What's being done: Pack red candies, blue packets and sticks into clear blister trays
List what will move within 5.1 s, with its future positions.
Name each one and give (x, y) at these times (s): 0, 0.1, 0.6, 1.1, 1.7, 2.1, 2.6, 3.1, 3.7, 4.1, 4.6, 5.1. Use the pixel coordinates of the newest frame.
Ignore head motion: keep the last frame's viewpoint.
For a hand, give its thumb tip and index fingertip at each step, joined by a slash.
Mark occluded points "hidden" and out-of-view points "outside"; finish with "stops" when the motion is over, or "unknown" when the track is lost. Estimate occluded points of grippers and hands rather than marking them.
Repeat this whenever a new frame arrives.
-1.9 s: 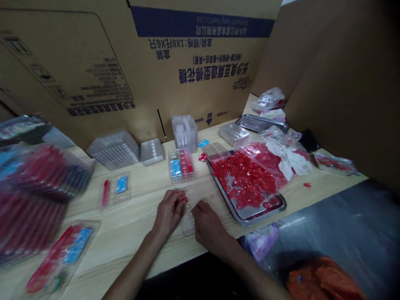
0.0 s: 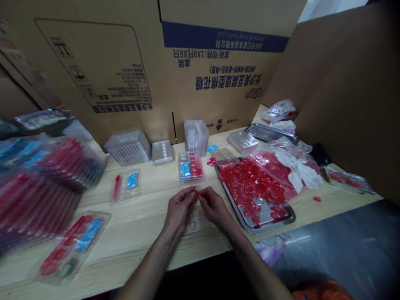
small red candy: (197, 193) (196, 193) (197, 199) (195, 202) (183, 201) stops
small red candy: hidden hidden hidden hidden (178, 196) (190, 207) (189, 206) (189, 204) (190, 204) (192, 206) (189, 207) (185, 209)
left hand: (198, 193)/(195, 188) (198, 195)/(196, 187) (197, 200)/(198, 195) (196, 203)/(198, 197) (181, 195)/(182, 193) (191, 208)/(196, 211) (197, 211)/(203, 204) (195, 207)/(194, 201) (192, 209)/(192, 202) (192, 206)/(192, 204) (188, 213)/(193, 209) (189, 216)/(197, 218)
right hand: (200, 198)/(198, 196) (199, 197)/(199, 196) (201, 202)/(198, 202) (200, 203)/(196, 206) (203, 201)/(197, 198) (200, 212)/(194, 208) (203, 216)/(194, 195) (196, 210)/(189, 193) (195, 209)/(192, 209) (196, 206)/(194, 206) (203, 213)/(197, 202) (203, 216)/(196, 207)

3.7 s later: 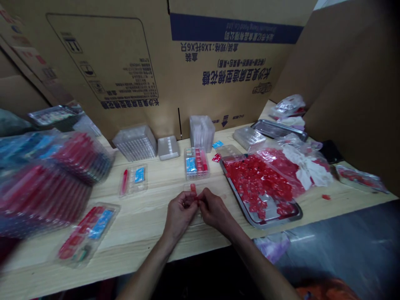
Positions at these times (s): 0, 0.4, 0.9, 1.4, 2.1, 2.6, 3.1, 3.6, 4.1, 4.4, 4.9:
clear blister tray with candy pockets: (197, 207) (197, 207) (197, 207) (197, 207) (197, 207) (197, 207) (197, 207) (197, 207) (197, 207) (197, 207) (183, 214)
blister tray with red stick and blue packet: (134, 179) (134, 179) (134, 179) (134, 179) (134, 179) (134, 179) (134, 179) (134, 179) (134, 179) (134, 179) (149, 199)
small red candy: hidden hidden hidden hidden hidden (196, 201) (197, 206) (194, 209) (192, 214) (192, 214) hidden
left hand: (199, 202)/(198, 196) (199, 199)/(198, 198) (194, 206)/(199, 202) (195, 210)/(202, 211) (207, 208)/(211, 203) (196, 201)/(195, 194) (196, 204)/(198, 202) (196, 216)/(200, 213) (197, 223)/(204, 219) (183, 222)/(187, 205) (163, 224)/(162, 204)
right hand: (201, 203)/(199, 202) (202, 200)/(200, 200) (209, 207)/(202, 196) (209, 210)/(202, 201) (213, 189)/(202, 186) (198, 205)/(199, 204) (201, 202)/(200, 204) (204, 209)/(199, 206) (204, 210)/(199, 210) (210, 223)/(202, 220) (214, 230)/(206, 226)

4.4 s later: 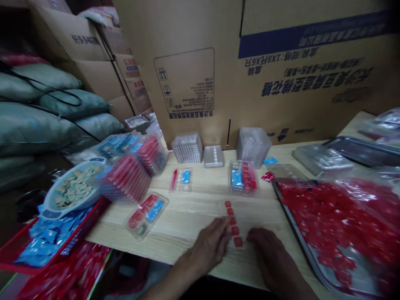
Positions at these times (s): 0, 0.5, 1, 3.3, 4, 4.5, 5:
clear blister tray with candy pockets: (234, 223) (241, 226) (196, 197) hidden hidden hidden hidden
blister tray with red stick and blue packet: (181, 179) (194, 198) (201, 210) hidden hidden hidden hidden
short stack of filled blister trays: (243, 178) (243, 178) (243, 178) (239, 185) (172, 173) stops
filled blister pack with red, blue and green items: (147, 214) (147, 214) (147, 214) (147, 214) (148, 215) (230, 211) (223, 210)
left hand: (227, 234)/(233, 218) (205, 227)/(207, 207) (195, 202)/(186, 187) unknown
right hand: (258, 248)/(247, 240) (264, 259)/(253, 249) (211, 194)/(207, 188) (241, 180)/(238, 186) (196, 181)/(199, 172) (263, 205)/(256, 198) (246, 216)/(241, 201)

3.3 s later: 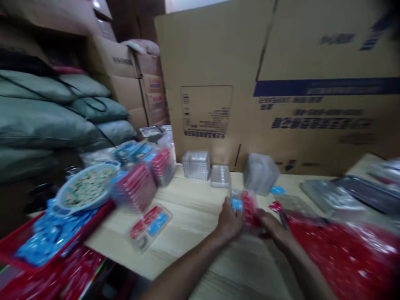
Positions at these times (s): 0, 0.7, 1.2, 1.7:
short stack of filled blister trays: (244, 210) (178, 187) stops
filled blister pack with red, blue and green items: (150, 227) (149, 228) (234, 236) (226, 235)
right hand: (247, 206)/(243, 211) (202, 199)/(205, 191) (268, 236)/(261, 227) (249, 246)/(245, 228)

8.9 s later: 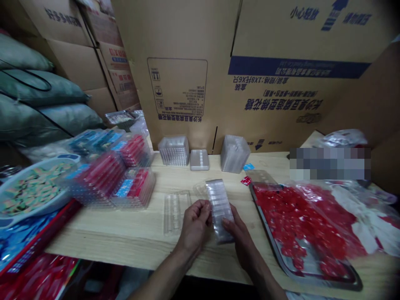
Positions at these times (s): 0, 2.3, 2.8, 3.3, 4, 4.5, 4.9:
thin stack of empty clear trays: (219, 210) (224, 198) (285, 153) (279, 169) stops
empty clear blister tray: hidden hidden (173, 171) (168, 192) (161, 221) (166, 196) (166, 196)
empty clear blister tray: hidden hidden (221, 204) (221, 204) (243, 187) (245, 250) (244, 240)
empty clear blister tray: hidden hidden hidden hidden (224, 199) (233, 197) (239, 202)
right hand: (223, 219)/(220, 203) (243, 213)/(237, 193) (280, 158)/(295, 157) (234, 194)/(230, 178) (244, 202)/(239, 183) (258, 292)/(239, 253) (254, 280)/(238, 249)

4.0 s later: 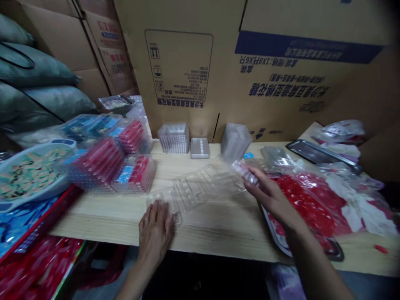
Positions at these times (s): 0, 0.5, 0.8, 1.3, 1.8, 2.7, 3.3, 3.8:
empty clear blister tray: (162, 206) (166, 182) stops
empty clear blister tray: (244, 173) (243, 230) (242, 221) (254, 177) (235, 183) hidden hidden (217, 180)
empty clear blister tray: (226, 183) (235, 182) (240, 187) (191, 205) (132, 228) (143, 220) stops
left hand: (169, 216)/(166, 203) (217, 192)/(215, 175) (230, 199)/(230, 183) unknown
right hand: (246, 186)/(241, 169) (254, 264)/(238, 232) (251, 255)/(236, 230) (262, 199)/(251, 191) (239, 194)/(232, 186) (178, 198)/(171, 189) (188, 209)/(179, 203) (161, 209)/(155, 202)

